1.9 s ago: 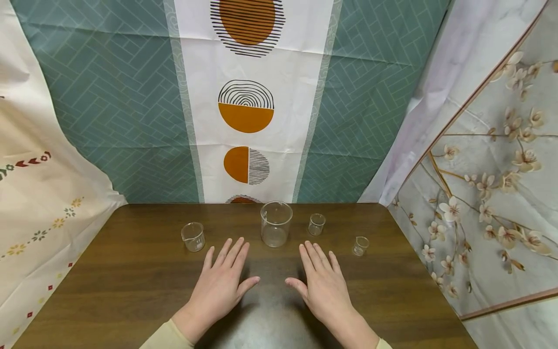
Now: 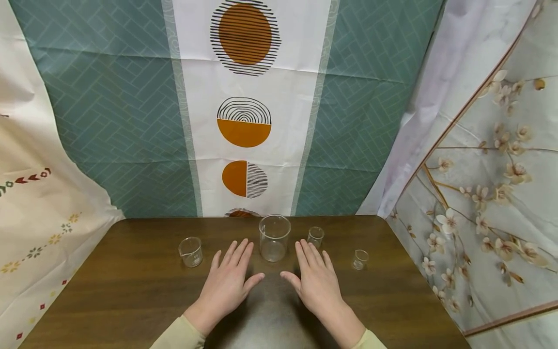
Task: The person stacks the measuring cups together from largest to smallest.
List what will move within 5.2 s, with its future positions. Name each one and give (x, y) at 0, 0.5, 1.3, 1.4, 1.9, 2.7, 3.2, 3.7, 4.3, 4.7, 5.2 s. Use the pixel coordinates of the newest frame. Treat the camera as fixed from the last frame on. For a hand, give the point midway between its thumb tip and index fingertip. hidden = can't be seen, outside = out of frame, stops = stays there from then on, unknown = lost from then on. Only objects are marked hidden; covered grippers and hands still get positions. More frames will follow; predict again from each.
large glass beaker: (274, 238) (274, 238) (274, 238) (274, 238) (274, 238) (274, 239) (274, 240) (274, 243) (274, 245) (274, 248) (274, 251)
right hand: (287, 259) (288, 252) (283, 244) (282, 244) (279, 242) (280, 242) (280, 244) (280, 247) (281, 251) (282, 253) (283, 256)

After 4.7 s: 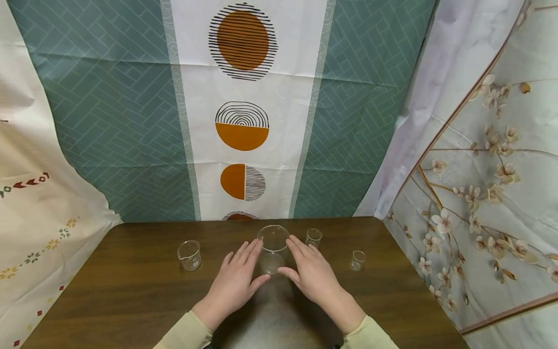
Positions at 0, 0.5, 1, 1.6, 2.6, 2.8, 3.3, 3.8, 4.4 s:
large glass beaker: (273, 250) (273, 253) (272, 256) (273, 259) (274, 264) (274, 265) (274, 267) stops
right hand: (281, 255) (282, 258) (282, 261) (282, 265) (283, 272) (284, 273) (284, 276) (284, 280) (284, 274)

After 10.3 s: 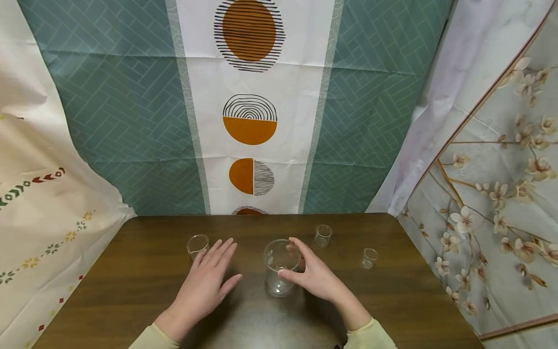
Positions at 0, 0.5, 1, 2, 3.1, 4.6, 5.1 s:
left hand: (235, 262) (230, 258) (226, 256) (216, 249) (207, 245) (199, 244) (197, 243)

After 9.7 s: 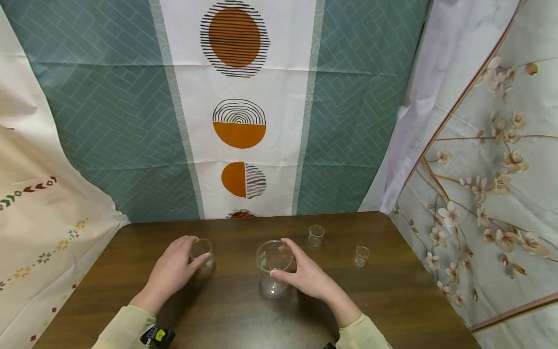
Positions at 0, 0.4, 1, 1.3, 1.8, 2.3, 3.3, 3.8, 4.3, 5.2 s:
medium glass beaker: (202, 254) (207, 253) (215, 252) (219, 251) (226, 247) (233, 245) (245, 241) (251, 241) (255, 242) (266, 247)
left hand: (200, 249) (207, 248) (214, 247) (217, 246) (226, 244) (232, 241) (245, 238) (251, 237) (256, 237) (266, 245)

